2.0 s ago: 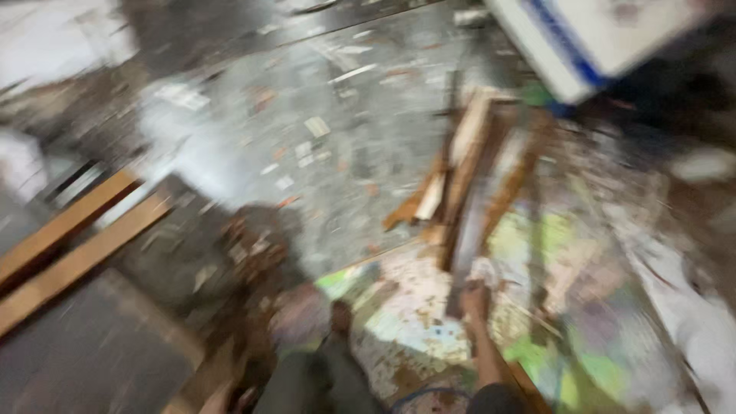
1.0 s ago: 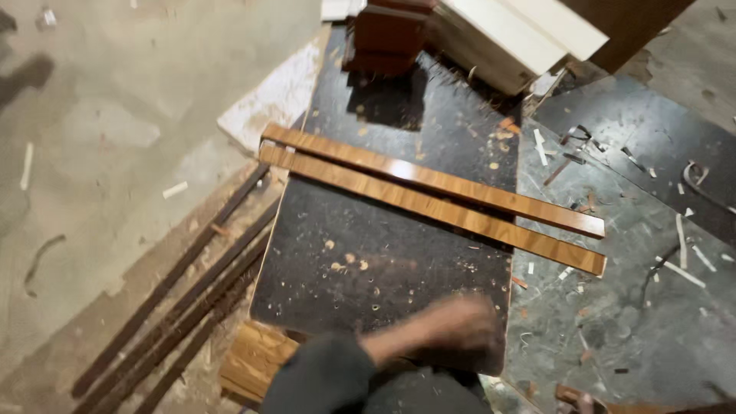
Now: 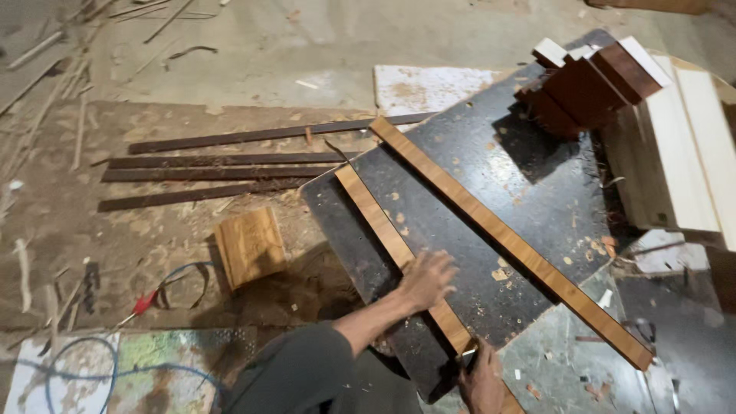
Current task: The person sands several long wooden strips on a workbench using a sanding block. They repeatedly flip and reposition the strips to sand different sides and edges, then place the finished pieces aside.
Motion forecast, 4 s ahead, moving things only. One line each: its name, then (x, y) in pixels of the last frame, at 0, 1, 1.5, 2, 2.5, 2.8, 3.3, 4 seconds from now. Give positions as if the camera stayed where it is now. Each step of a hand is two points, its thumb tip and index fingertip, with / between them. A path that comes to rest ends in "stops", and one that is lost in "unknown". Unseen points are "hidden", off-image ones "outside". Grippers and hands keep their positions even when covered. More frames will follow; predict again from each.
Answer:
long wood-grain laminated strip: (435, 304) (455, 331) (450, 334) (440, 318) (433, 319) (439, 325) (441, 312) (467, 275)
slotted metal scraper blade with red end: (466, 359) (369, 264) (342, 243) (307, 210) (308, 207) (318, 199) (316, 209) outside
left hand: (453, 289)/(454, 270) (338, 226)/(343, 191) (321, 255)/(331, 225) (286, 223)/(288, 216) (287, 219)/(290, 213) (305, 204)/(305, 205) (317, 192)/(316, 187) (431, 210)/(453, 186)
right hand: (460, 359)/(479, 334) (389, 235)/(390, 236) (361, 222)/(358, 234) (346, 211)/(351, 205) (337, 220)/(345, 218) (334, 225)/(342, 223) (359, 193)/(365, 183) (476, 413)/outside

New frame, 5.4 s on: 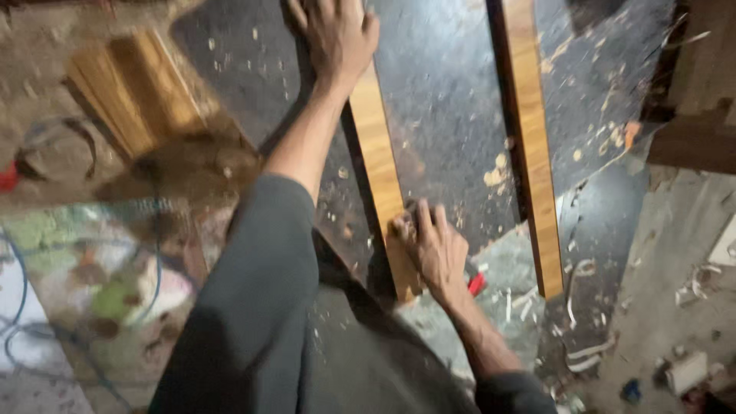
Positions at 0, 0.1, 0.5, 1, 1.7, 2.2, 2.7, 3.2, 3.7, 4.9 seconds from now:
long wood-grain laminated strip: (362, 98) (362, 102) (360, 124) (355, 98) (367, 191) (358, 187) (368, 206) (372, 223) (337, 182) (325, 95)
slotted metal scraper blade with red end: (443, 251) (446, 273) (444, 286) (436, 235) (418, 226) (394, 96) (400, 169) (394, 266) (361, 333) (451, 284)
right hand: (403, 240)/(423, 220) (402, 228)/(420, 202) (399, 251)/(418, 224) (382, 190)/(406, 159) (373, 203)/(395, 177) (336, 70)/(362, 40) (352, 163)/(388, 102) (366, 244)/(396, 223) (319, 326)/(384, 309) (424, 283)/(428, 282)

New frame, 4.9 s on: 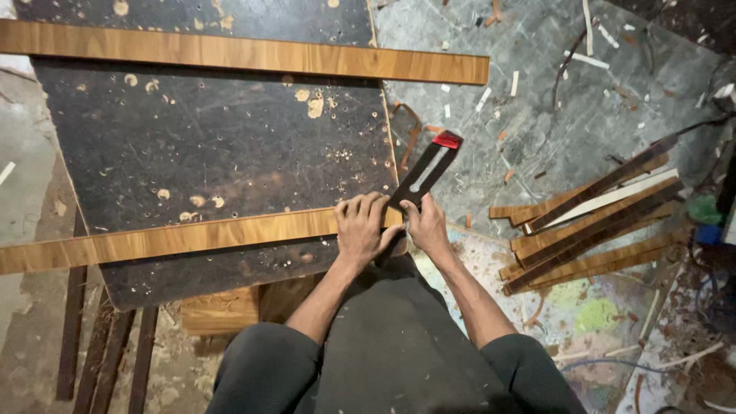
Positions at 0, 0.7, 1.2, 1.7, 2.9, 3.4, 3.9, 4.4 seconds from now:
long wood-grain laminated strip: (178, 239) (170, 245) (167, 245) (191, 242) (207, 209) (186, 218) (226, 206) (204, 191)
slotted metal scraper blade with red end: (423, 175) (556, 239) (428, 263) (446, 236) (426, 183) (269, 169) (403, 204) (261, 156)
left hand: (400, 227)/(383, 197) (398, 220)/(401, 214) (396, 210)/(402, 201) (393, 224)/(399, 205) (152, 189)/(109, 215) (156, 189)/(102, 220) (136, 158)/(66, 207) (68, 142)/outside
right hand: (407, 202)/(411, 195) (576, 228)/(564, 216) (393, 231)/(416, 213) (397, 231)/(409, 206) (385, 207)/(368, 178) (257, 213)/(237, 183) (357, 220)/(340, 188) (239, 193)/(228, 164)

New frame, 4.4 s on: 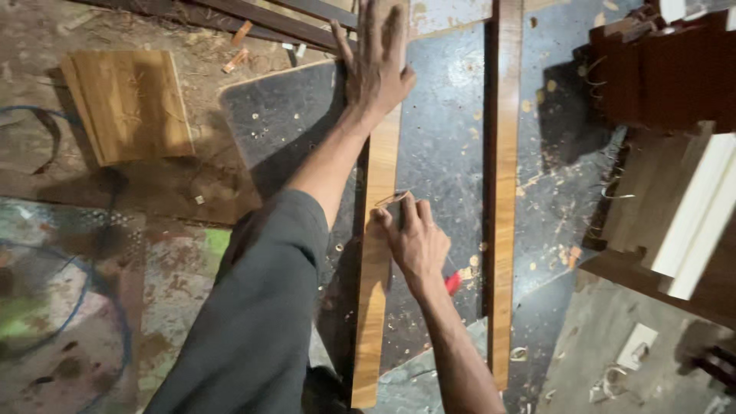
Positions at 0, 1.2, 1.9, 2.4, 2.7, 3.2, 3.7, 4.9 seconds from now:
long wood-grain laminated strip: (381, 190) (380, 221) (381, 217) (343, 179) (363, 234) (344, 203) (330, 206) (328, 159)
slotted metal scraper blade with red end: (422, 244) (416, 250) (455, 111) (352, 327) (374, 361) outside (322, 410) (410, 363)
left hand: (416, 60)/outside (406, 70)/(403, 63) (399, 73)/(399, 61) (322, 210)/(307, 188) (408, 187)/(382, 112) (347, 266)/(399, 260) (382, 362)/(394, 359) (395, 368)/(402, 349)
right hand: (379, 218)/(403, 203) (377, 207)/(409, 182) (396, 116)/(417, 74) (325, 319)/(360, 292) (361, 369)/(389, 360) outside/(307, 404) (351, 369)/(362, 385) (377, 352)/(387, 333)

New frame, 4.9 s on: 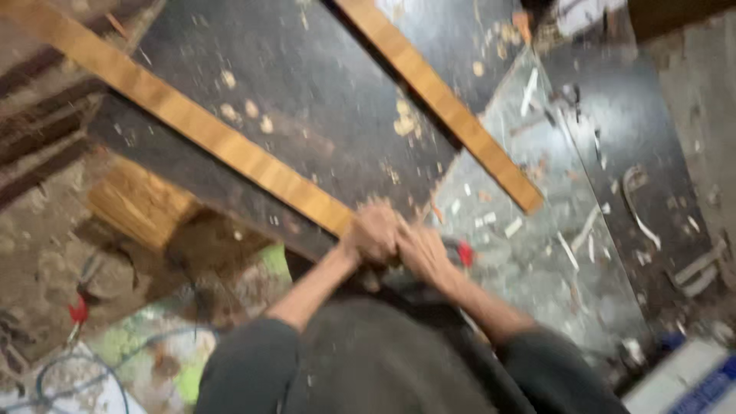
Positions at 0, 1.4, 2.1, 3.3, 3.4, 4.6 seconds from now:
long wood-grain laminated strip: (195, 123) (238, 125) (259, 146) (312, 197) (305, 191) (183, 119)
slotted metal scraper blade with red end: (431, 244) (368, 184) (388, 217) (332, 154) (321, 137) (363, 294)
left hand: (403, 253)/(398, 233) (270, 123)/(216, 110) (232, 77)/(172, 56) (247, 105)/(248, 87) (249, 105)/(248, 86) (242, 170)/(186, 85)
right hand: (394, 253)/(393, 233) (325, 200)/(338, 170) (330, 203)/(342, 169) (278, 146)/(290, 118) (275, 137)/(285, 112) (345, 299)/(366, 258)

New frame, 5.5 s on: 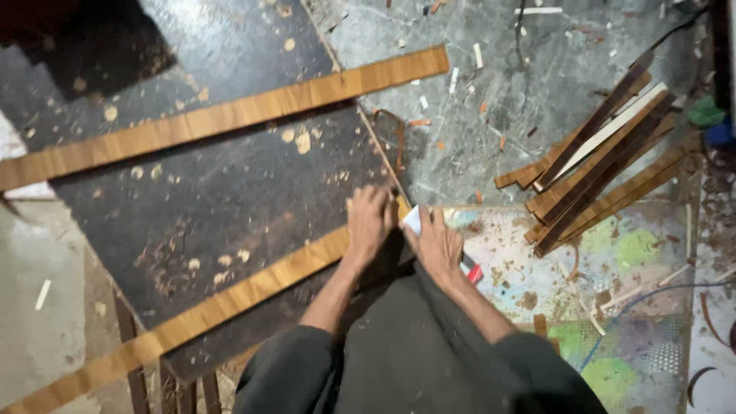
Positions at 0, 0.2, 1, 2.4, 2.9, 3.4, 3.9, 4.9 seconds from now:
long wood-grain laminated strip: (201, 316) (228, 301) (213, 309) (253, 288) (245, 296) (216, 298) (244, 281) (319, 270)
slotted metal scraper blade with red end: (443, 246) (448, 247) (392, 77) (353, 201) (398, 147) (337, 225) (380, 198) (322, 218)
left hand: (388, 204)/(386, 192) (399, 213)/(400, 199) (413, 216)/(389, 210) (401, 227)/(365, 245) (327, 272)/(313, 279) (138, 294)/(104, 343) (228, 262)/(201, 294) (214, 278)/(190, 288)
right hand: (402, 224)/(421, 203) (405, 230)/(420, 209) (416, 115)/(410, 110) (391, 206)/(383, 199) (395, 164)/(369, 140) (308, 258)/(290, 233) (355, 229)/(332, 208) (312, 251)/(293, 228)

